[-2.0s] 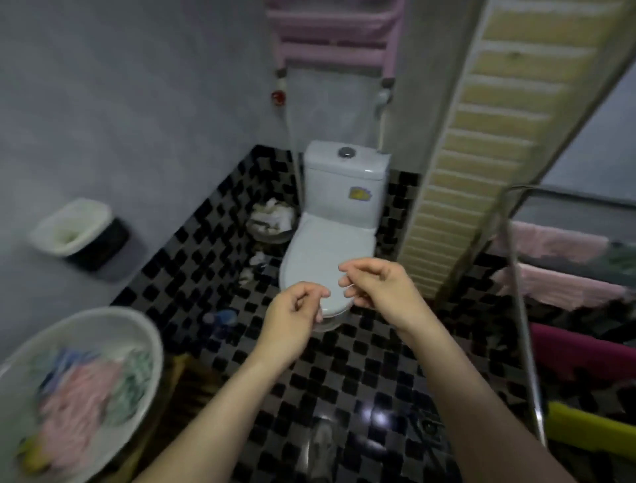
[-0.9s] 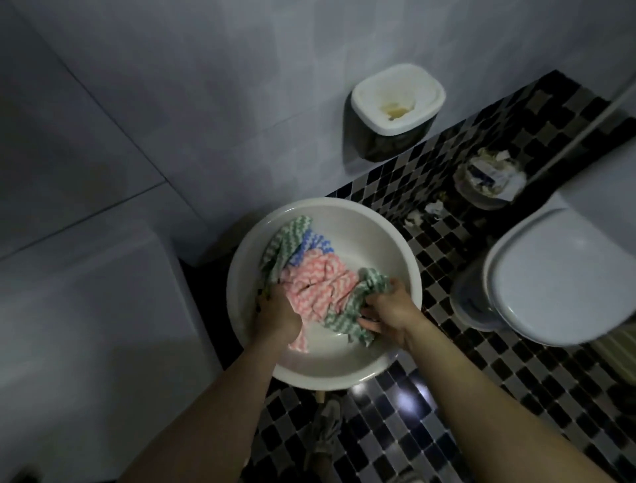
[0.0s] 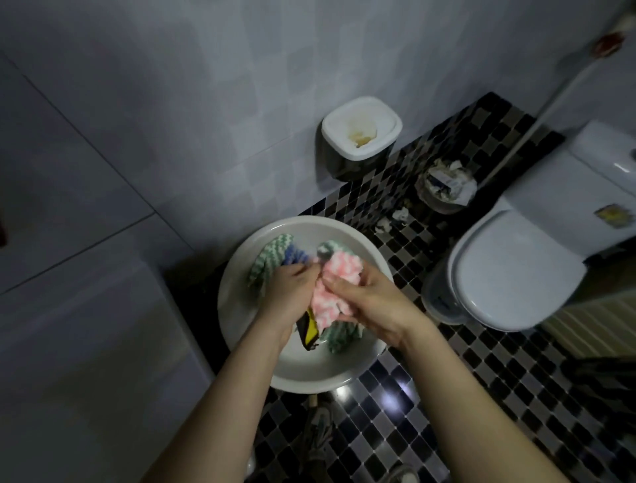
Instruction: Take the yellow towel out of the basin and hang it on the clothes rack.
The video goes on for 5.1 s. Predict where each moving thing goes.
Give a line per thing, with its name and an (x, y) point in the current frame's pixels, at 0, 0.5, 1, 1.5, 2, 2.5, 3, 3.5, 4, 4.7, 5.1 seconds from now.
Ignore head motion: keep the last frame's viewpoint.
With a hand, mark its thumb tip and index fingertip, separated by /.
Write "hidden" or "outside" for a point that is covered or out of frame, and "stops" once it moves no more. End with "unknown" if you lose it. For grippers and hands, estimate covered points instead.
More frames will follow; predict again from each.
yellow towel with dark backing: (309, 328) (352, 306) (493, 392) outside hidden hidden hidden hidden hidden hidden hidden
pink zigzag towel: (335, 287) (413, 304) (502, 416) outside hidden hidden hidden hidden hidden hidden hidden
green zigzag towel: (338, 289) (398, 264) hidden hidden hidden hidden hidden hidden hidden hidden hidden
left hand: (324, 256)/(336, 272) (357, 293)/(353, 266) (519, 322)/(513, 375) outside outside unknown
right hand: (326, 277)/(321, 267) (404, 281)/(394, 270) (507, 409)/(503, 379) outside unknown

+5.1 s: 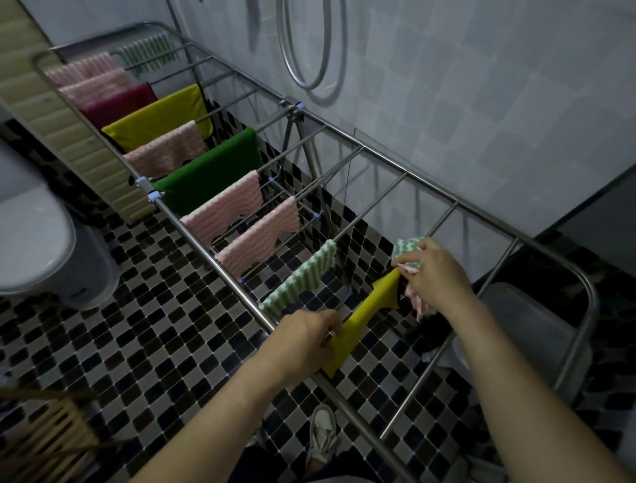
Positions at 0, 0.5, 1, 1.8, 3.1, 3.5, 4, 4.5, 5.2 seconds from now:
pink zigzag towel: (418, 300) (417, 289) (367, 263) (276, 242) (343, 228) (331, 207) (366, 157) (429, 223) (407, 246)
green zigzag towel: (406, 253) (410, 245) (342, 233) (371, 239) (382, 250) (370, 260) (436, 238) (468, 230) (430, 247)
left hand: (337, 343)/(343, 320) (339, 344)/(343, 319) (359, 265)/(356, 256) (290, 223)/(291, 220) (369, 224)/(363, 247) (356, 227)/(341, 234) (386, 166)/(383, 172) (460, 228)/(451, 236) (415, 246)/(400, 254)
right hand: (402, 270)/(393, 261) (403, 251)/(401, 246) (379, 225)/(357, 223) (370, 227)/(356, 226) (402, 220)/(387, 224) (424, 248)/(418, 245) (506, 205)/(484, 205) (495, 185)/(492, 194) (448, 213)/(451, 233)

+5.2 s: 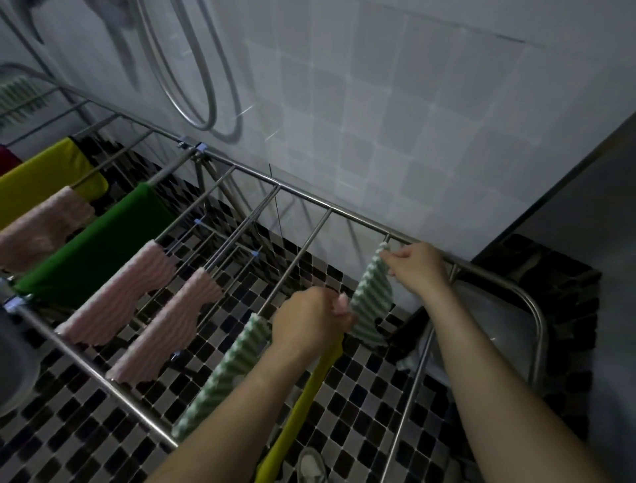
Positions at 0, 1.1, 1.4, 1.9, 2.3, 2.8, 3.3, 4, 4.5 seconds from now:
pink zigzag towel: (342, 307) (297, 299) (280, 312) (254, 335) (225, 341) (275, 337) (312, 250) (300, 196) (287, 273)
green zigzag towel: (370, 297) (344, 304) stops
left hand: (352, 304)/(336, 320) (310, 325)/(318, 283) (280, 329)/(293, 295) (212, 310)/(242, 303) (196, 318)/(178, 265) (269, 324)/(283, 264) (240, 221)/(242, 217) (241, 187)/(254, 188) (254, 283)/(259, 256)
right hand: (381, 251)/(389, 271) (300, 282)/(291, 280) (284, 297)/(273, 287) (282, 312)/(264, 304) (315, 350)/(298, 385) (279, 276)/(270, 262) (338, 192)/(342, 195) (331, 219)/(334, 226) (316, 232)/(321, 232)

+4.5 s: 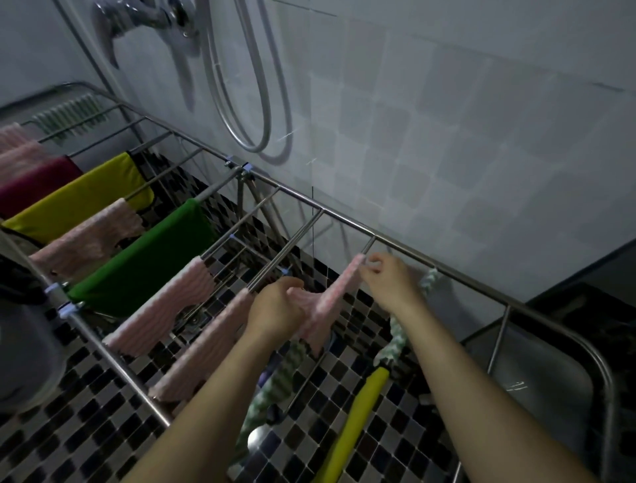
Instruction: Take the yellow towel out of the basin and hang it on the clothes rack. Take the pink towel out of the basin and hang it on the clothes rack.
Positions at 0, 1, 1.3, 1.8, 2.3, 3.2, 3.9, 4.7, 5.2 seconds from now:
pink zigzag towel: (328, 301) (340, 294) (344, 283) (332, 306) (332, 306) hidden hidden hidden hidden
left hand: (296, 309)/(301, 280) (320, 313)/(321, 310) (321, 315)/(324, 310) (223, 358)/(237, 340) outside outside outside outside unknown
right hand: (361, 262)/(365, 261) (351, 260)/(354, 258) (361, 263)/(358, 263) (272, 270)/(265, 270) outside outside outside outside unknown

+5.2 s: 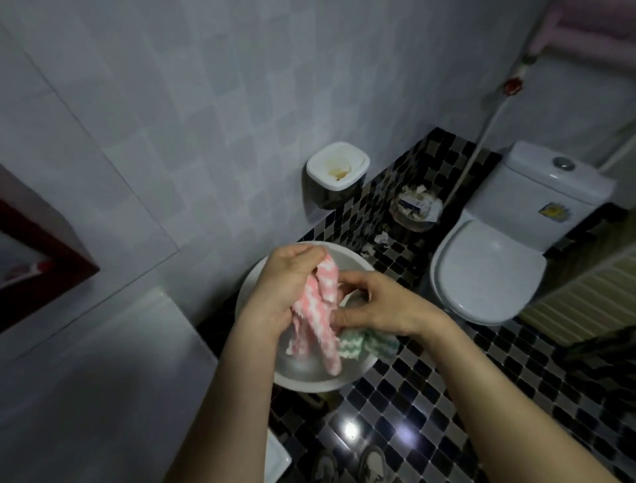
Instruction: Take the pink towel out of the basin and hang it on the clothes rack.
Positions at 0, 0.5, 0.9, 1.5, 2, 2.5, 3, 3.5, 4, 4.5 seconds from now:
pink zigzag towel: (320, 309) (438, 331) (575, 366) outside outside outside outside outside outside outside
pink zigzag towel: (300, 329) (321, 349) (445, 341) outside outside outside outside outside outside outside
green zigzag towel: (366, 342) (478, 368) outside outside outside outside outside outside outside outside
left hand: (328, 252)/(332, 267) (383, 317)/(371, 312) (510, 309)/(529, 323) outside outside outside outside outside outside outside
right hand: (325, 319)/(318, 294) (467, 304)/(467, 308) outside outside outside outside outside outside outside outside

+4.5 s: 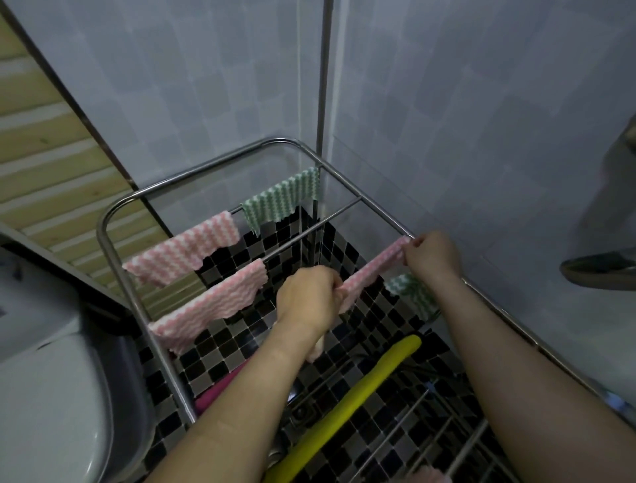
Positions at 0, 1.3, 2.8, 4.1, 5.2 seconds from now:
pink zigzag towel: (316, 348) (231, 340) (177, 457) (249, 373) (222, 280)
green zigzag towel: (414, 294) (329, 375) (266, 373) (309, 291) (308, 233)
left hand: (342, 282)/(343, 280) (221, 255)/(224, 244) (271, 361)/(279, 312) (306, 301)/(296, 293) (266, 217)/(251, 236)
right hand: (408, 241)/(411, 252) (331, 288)/(320, 306) (302, 321)/(296, 324) (304, 231)/(302, 236) (337, 201)/(331, 182)

